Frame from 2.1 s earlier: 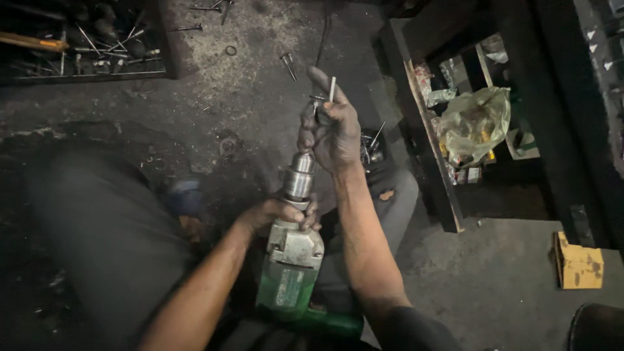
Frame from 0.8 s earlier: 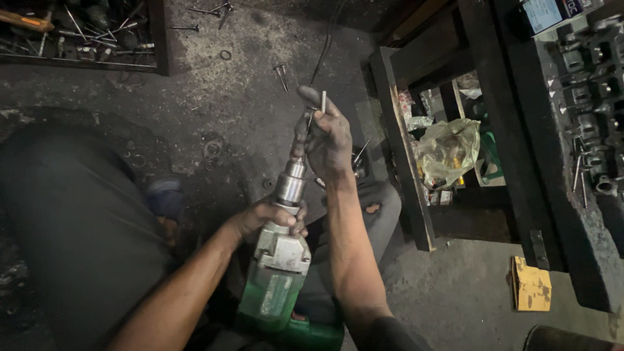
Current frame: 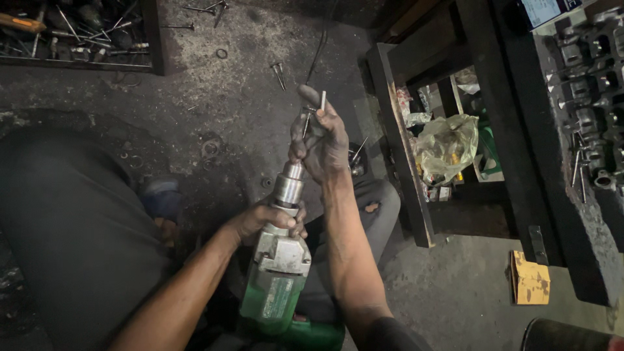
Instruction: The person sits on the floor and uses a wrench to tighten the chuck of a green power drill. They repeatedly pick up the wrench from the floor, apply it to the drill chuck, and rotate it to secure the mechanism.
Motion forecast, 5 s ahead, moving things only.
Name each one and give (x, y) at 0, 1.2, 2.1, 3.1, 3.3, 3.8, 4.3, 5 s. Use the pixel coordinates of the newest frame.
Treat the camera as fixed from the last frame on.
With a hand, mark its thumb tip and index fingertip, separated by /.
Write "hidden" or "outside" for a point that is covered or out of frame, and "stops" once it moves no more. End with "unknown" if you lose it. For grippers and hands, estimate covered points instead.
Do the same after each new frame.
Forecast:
right hand: (320, 116)/(300, 87) (313, 109)/(298, 85) (326, 111)/(316, 88) (329, 108)/(309, 96) (329, 106)/(314, 104) (324, 107)/(313, 106) (320, 114)/(312, 107) (315, 119)/(304, 107)

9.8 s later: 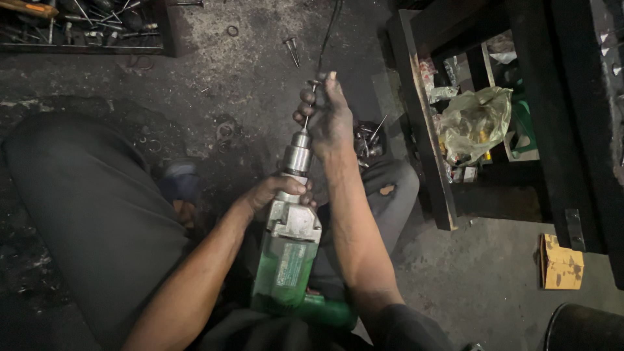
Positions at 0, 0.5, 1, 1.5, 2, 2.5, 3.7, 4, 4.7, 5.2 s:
green power drill: (293, 229) (292, 231) (295, 234) (293, 243) (293, 215) (308, 225) (330, 273) (318, 282) (315, 283) (315, 286)
metal engine valve: (311, 99) (310, 105) (311, 104) (296, 103) (258, 111) (314, 116) (361, 192) (413, 236) hidden hidden
small flat metal tool: (332, 76) (330, 89) (338, 93) hidden hidden hidden hidden hidden hidden hidden
left hand: (299, 189)/(309, 187) (298, 193)/(309, 189) (300, 197)/(310, 191) (289, 222)/(299, 210) (282, 214)/(290, 201) (306, 223)/(317, 210) (322, 300)/(335, 283) (308, 301)/(325, 289) (308, 310)/(328, 289) (311, 309)/(339, 279)
right hand: (334, 78)/(321, 83) (325, 93)/(315, 91) (331, 85)/(319, 89) (262, 156)/(264, 153) (286, 162)/(287, 159) (287, 94)/(279, 93) (440, 244)/(437, 140) (357, 222)/(400, 206) (365, 205)/(395, 211) (361, 205)/(388, 213)

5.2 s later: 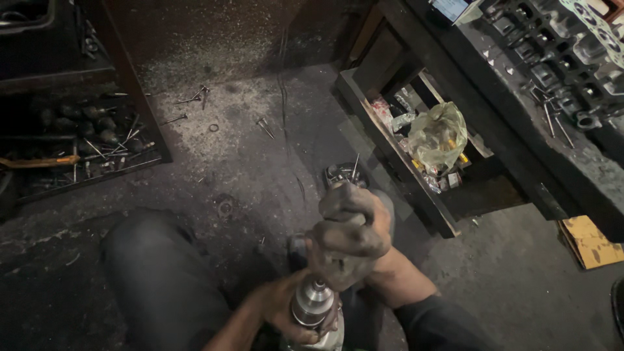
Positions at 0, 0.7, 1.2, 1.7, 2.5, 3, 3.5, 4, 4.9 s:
green power drill: (314, 320) (317, 320) (316, 323) (315, 320) (315, 320) (316, 319) (317, 319) (316, 319) (307, 307)
left hand: (315, 342)/(333, 307) (316, 343)/(332, 310) (314, 350)/(328, 319) (315, 346)/(331, 320) (316, 346)/(328, 324) (317, 343)/(331, 317) (319, 343)/(336, 312) (318, 343)/(325, 322) (307, 332)/(314, 316)
right hand: (306, 233)/(316, 231) (303, 244)/(300, 245) (303, 245)/(312, 230) (290, 243)/(307, 239) (294, 242)/(311, 240) (302, 232)/(309, 239) (304, 236)/(311, 236) (302, 236)/(308, 240) (278, 217)/(297, 219)

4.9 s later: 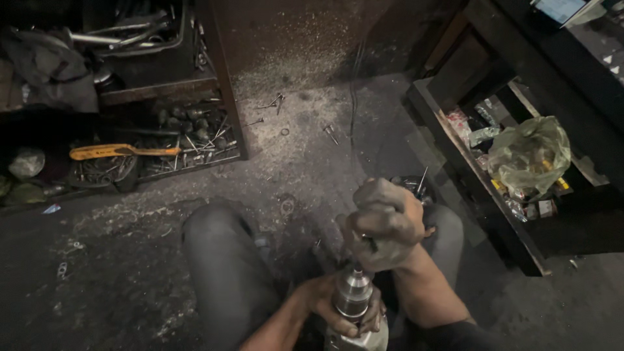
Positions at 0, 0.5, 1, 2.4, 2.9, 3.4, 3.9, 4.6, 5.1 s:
green power drill: (355, 312) (357, 316) (357, 311) (354, 328) (354, 327) (354, 325) (353, 324) (351, 318) (344, 298)
metal engine valve: hidden hidden hidden (375, 253) (374, 257) hidden hidden (354, 245) (329, 184)
left hand: (353, 337)/(361, 324) (357, 339)/(363, 324) (355, 337)/(361, 324) outside/(365, 337) outside/(369, 334) (352, 350)/(372, 330) (352, 349)/(370, 331) (348, 340)/(367, 319) (335, 271)/(346, 262)
right hand: (339, 216)/(358, 220) (339, 215)/(367, 216) (341, 216)/(361, 217) (338, 240)/(360, 231) (336, 241)/(357, 228) (339, 234)/(357, 234) (339, 235)/(364, 236) (370, 207)/(404, 195) (332, 170)/(324, 166)

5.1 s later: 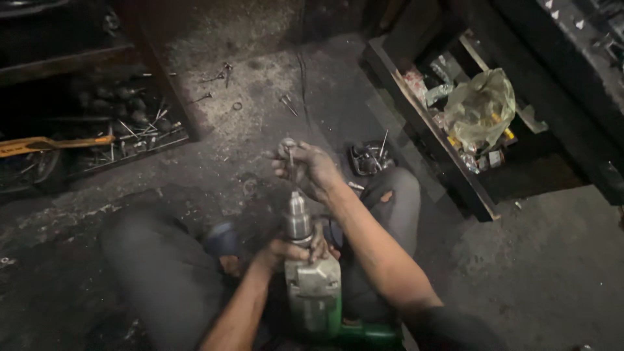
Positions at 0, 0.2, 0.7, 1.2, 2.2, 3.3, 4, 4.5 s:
green power drill: (313, 283) (308, 276) (315, 281) (328, 310) stops
metal engine valve: (290, 162) (289, 154) (308, 149) (341, 249) (344, 264) hidden hidden (329, 255)
left hand: (302, 257)/(314, 245) (298, 246)/(307, 239) (309, 277)/(320, 263) (328, 339)/(339, 321) (328, 339)/(342, 321) (325, 340)/(343, 319) stops
right hand: (291, 147)/(282, 142) (294, 139)/(282, 133) (316, 118)/(301, 107) (301, 280)/(322, 226) (301, 243)/(325, 251) (309, 236)/(328, 250) (298, 235)/(339, 238) (308, 241)/(336, 233)

